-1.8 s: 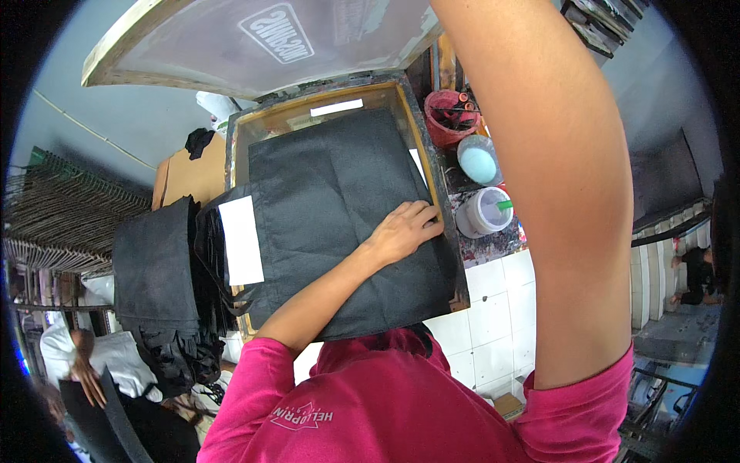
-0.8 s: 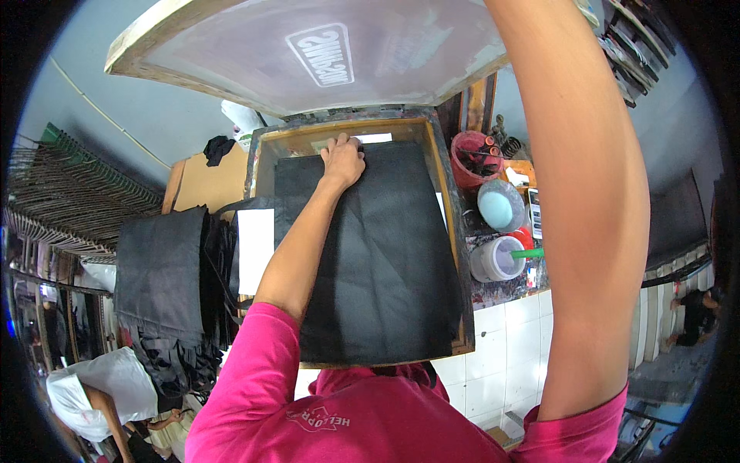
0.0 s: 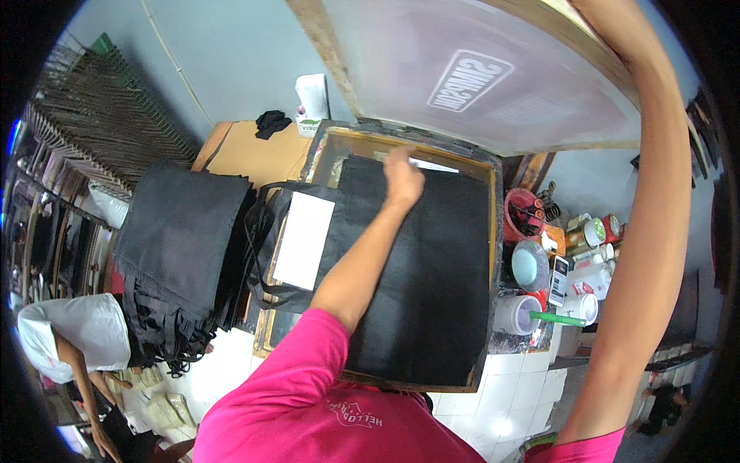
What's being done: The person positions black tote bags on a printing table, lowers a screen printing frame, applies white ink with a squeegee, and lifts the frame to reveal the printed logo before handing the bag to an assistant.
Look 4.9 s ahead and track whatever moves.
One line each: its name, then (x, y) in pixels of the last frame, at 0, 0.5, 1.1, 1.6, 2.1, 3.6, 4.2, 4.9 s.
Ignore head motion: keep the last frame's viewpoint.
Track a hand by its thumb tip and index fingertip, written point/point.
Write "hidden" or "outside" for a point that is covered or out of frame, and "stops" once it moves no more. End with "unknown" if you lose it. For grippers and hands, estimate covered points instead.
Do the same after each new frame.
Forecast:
black tote bag: (401, 266) (407, 269) (408, 268) (418, 269) (387, 371) stops
screen printing frame: (474, 72) (488, 78) (481, 80) hidden hidden (415, 248) stops
wooden squeegee: hidden hidden hidden hidden hidden (410, 169) (402, 186) (378, 301)
left hand: (417, 165)/(415, 153) (412, 189)/(407, 171) (398, 166)/(399, 165) (461, 249)/(469, 221) (464, 239)/(463, 202) (340, 354)/(361, 356) (386, 191)/(385, 175) (361, 309)/(359, 291)

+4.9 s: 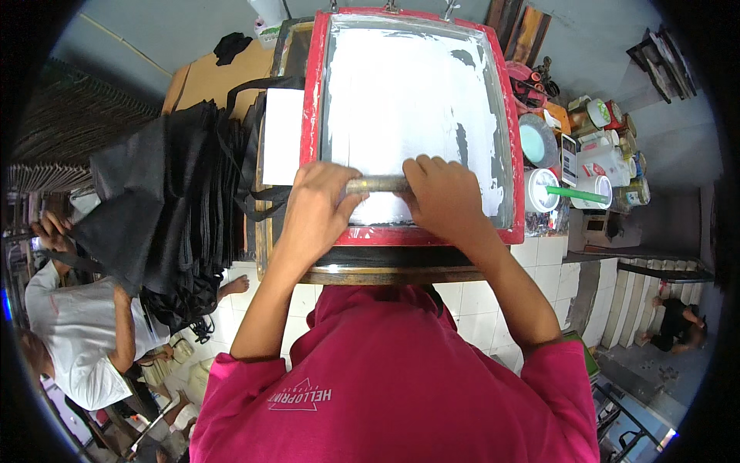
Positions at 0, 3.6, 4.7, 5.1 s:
black tote bag: (387, 256) (273, 233) (349, 205) (359, 205)
screen printing frame: (407, 125) outside stops
left hand: (361, 197)/(355, 177) (198, 259)/(205, 236) (325, 247)/(336, 227) (332, 247)/(336, 224)

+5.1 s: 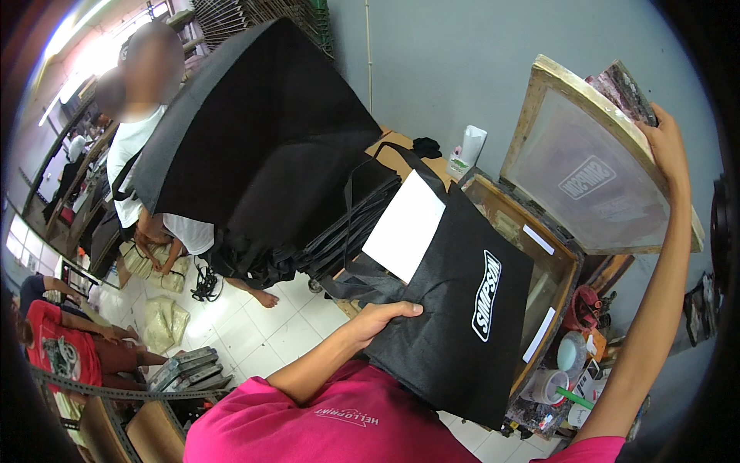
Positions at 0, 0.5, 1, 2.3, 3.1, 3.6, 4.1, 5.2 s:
left hand: (416, 311)/(423, 305) (420, 309)/(429, 305) (422, 308)/(429, 305) (428, 311)/(435, 307) stops

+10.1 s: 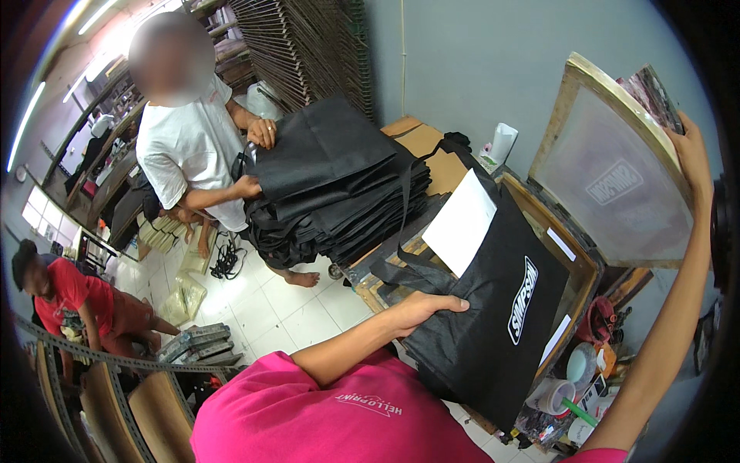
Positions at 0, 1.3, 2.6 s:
black tote bag: (490, 301) (328, 192) hidden
black tote bag: (320, 148) (320, 148) (502, 292)
left hand: (464, 306)/(468, 300) (256, 230)/(241, 229) (475, 356)/(495, 332)

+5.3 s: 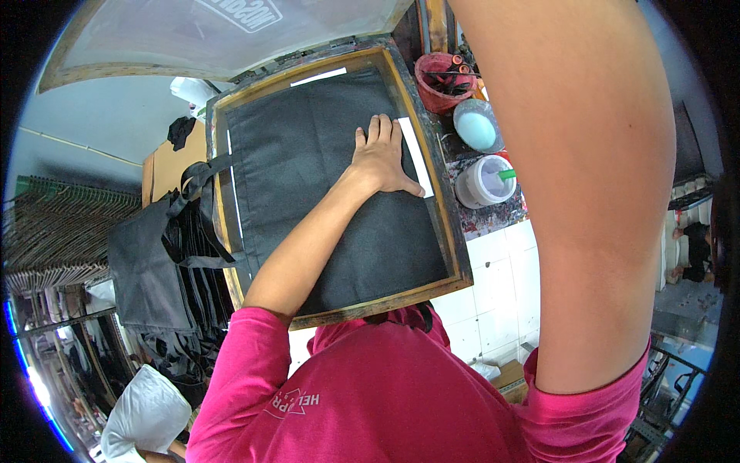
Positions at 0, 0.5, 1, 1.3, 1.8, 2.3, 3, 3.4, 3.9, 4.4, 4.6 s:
black tote bag: (335, 191) (337, 195) (317, 298) stops
screen printing frame: hidden hidden hidden (298, 155) (327, 168) (327, 162) stops
wooden squeegee: hidden hidden hidden (217, 132) (314, 225) (311, 207) (293, 99) (287, 99) (289, 129) (304, 200) (315, 238)
left hand: (419, 196)/(392, 122) (419, 196)/(393, 121) (421, 185)/(392, 116) (222, 267)/(246, 240) (303, 303)/(314, 294) (303, 311)/(315, 302) (265, 209)/(263, 190) (275, 113)/(268, 99) (280, 141)/(274, 131) (292, 214)/(285, 201) (302, 253)/(295, 239)

